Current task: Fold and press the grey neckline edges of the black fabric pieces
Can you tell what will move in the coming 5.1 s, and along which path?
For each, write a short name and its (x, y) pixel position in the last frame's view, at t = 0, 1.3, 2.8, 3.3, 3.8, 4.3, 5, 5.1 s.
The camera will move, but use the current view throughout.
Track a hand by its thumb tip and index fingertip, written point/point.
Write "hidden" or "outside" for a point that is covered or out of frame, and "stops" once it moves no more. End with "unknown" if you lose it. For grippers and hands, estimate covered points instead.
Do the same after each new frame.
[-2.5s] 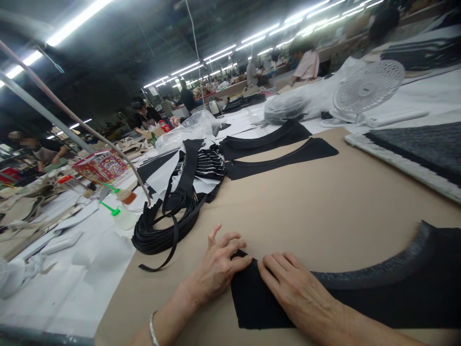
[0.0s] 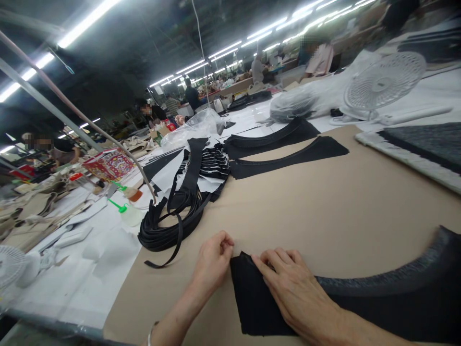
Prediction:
left hand: (230, 246)/(234, 249) (242, 247)/(240, 257) (236, 251)/(237, 259) (235, 252)/(236, 261) (233, 253)/(234, 257) (229, 252)/(239, 246) (227, 263)/(244, 258) (223, 262)/(240, 259)

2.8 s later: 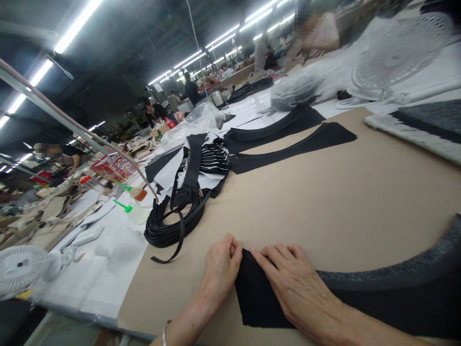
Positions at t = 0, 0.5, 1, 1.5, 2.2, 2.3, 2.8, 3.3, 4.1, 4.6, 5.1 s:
black fabric piece with grey curved neckline edge: (367, 303) (367, 302) (368, 303) (366, 302) (365, 300) (365, 300) (363, 302) (369, 312) (379, 337) (373, 343) outside
left hand: (237, 246)/(238, 254) (235, 247)/(236, 256) (234, 248)/(235, 252) (228, 248)/(239, 241) (227, 259)/(244, 253) (223, 258)/(240, 254) (239, 268)/(237, 243) (252, 282)/(247, 272) (251, 300)/(244, 313) (247, 301)/(240, 314) (242, 303)/(239, 315)
right hand: (273, 277)/(251, 253) (270, 276)/(253, 260) (269, 273)/(254, 261) (270, 275)/(251, 257) (269, 276)/(249, 260) (268, 277)/(249, 260) (267, 271)/(253, 254) (272, 285)/(270, 290) (259, 289)/(261, 303) (260, 290)/(261, 304) (258, 303)/(259, 306)

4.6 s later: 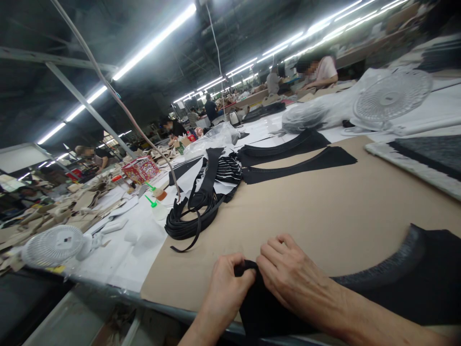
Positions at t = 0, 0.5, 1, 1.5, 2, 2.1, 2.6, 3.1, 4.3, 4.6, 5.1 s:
black fabric piece with grey curved neckline edge: (342, 299) (338, 300) (336, 304) (337, 300) (337, 305) (337, 305) (344, 293) (338, 296) (321, 286) stops
left hand: (254, 271)/(248, 280) (250, 271)/(247, 281) (251, 275)/(251, 284) (251, 273)/(252, 284) (256, 279)/(257, 290) (256, 279)/(257, 288) (257, 276)/(256, 283) (251, 260)/(249, 274) (256, 273)/(266, 274) (257, 274)/(268, 276) (258, 285)/(273, 270)
right hand: (264, 266)/(265, 275) (262, 272)/(263, 274) (263, 271)/(259, 279) (262, 258)/(262, 270) (259, 270)/(261, 281) (258, 270)/(260, 280) (254, 267)/(260, 278) (252, 265)/(269, 276) (283, 276)/(276, 276) (283, 276)/(276, 279) (293, 274)/(288, 285)

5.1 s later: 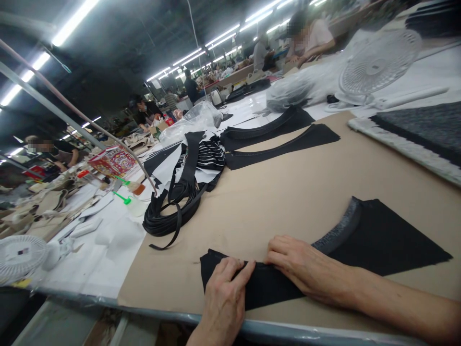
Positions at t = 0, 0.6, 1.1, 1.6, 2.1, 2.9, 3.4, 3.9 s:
left hand: (241, 278)/(256, 261) (242, 278)/(257, 256) (242, 287)/(250, 267) (244, 292)/(257, 271) (243, 293)/(256, 271) (244, 294)/(255, 273) (246, 295)/(255, 273) (242, 294)/(253, 273)
right hand: (276, 263)/(271, 275) (274, 274)/(268, 271) (275, 275)/(267, 274) (267, 270)/(268, 273) (262, 270)/(268, 277) (260, 270)/(260, 275) (255, 260)/(258, 269) (258, 266)/(258, 271)

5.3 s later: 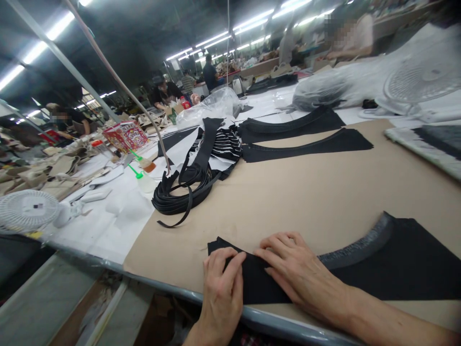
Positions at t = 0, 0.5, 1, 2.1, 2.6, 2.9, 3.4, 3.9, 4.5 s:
black fabric piece with grey curved neckline edge: (318, 277) (317, 277) (319, 278) (323, 278) (323, 278) (323, 277) (324, 275) (326, 284) (332, 292)
left hand: (235, 265)/(248, 254) (229, 259)/(242, 248) (229, 265)/(245, 252) (254, 268)/(264, 257) (270, 268)/(282, 265) (268, 266)/(283, 267) (275, 264)/(290, 265) (265, 280)/(285, 267) (263, 287)/(284, 269)
right hand: (270, 265)/(255, 260) (268, 268)/(251, 262) (268, 273)/(250, 262) (287, 270)/(274, 253) (297, 272)/(291, 267) (303, 268)/(294, 270) (302, 266)/(300, 273) (307, 273)/(304, 280) (308, 280)/(305, 286)

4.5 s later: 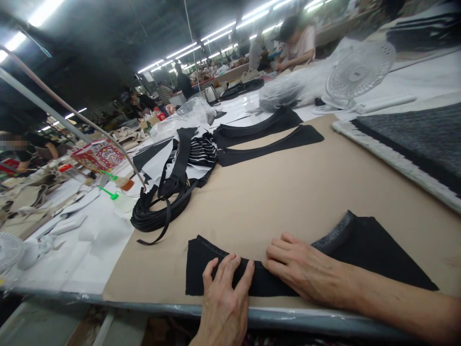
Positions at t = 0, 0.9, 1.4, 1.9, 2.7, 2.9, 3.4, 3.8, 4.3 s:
black fabric piece with grey curved neckline edge: (293, 274) (291, 275) (294, 275) (295, 276) (301, 279) (300, 279) (303, 279) (306, 278) (312, 280)
left hand: (238, 283)/(254, 263) (262, 272)/(282, 264) (266, 274)/(286, 264) (272, 279)/(287, 262) (272, 283)/(292, 259) (276, 281)/(300, 264) (286, 279)/(311, 259) (301, 280)/(320, 260) (317, 274)/(334, 263)
right hand: (274, 268)/(273, 274) (293, 268)/(286, 266) (300, 266)/(291, 267) (306, 266)/(308, 277) (328, 263)/(329, 273) (334, 259)/(339, 270) (344, 261)/(349, 264) (347, 261)/(350, 265) (346, 260)/(343, 247)

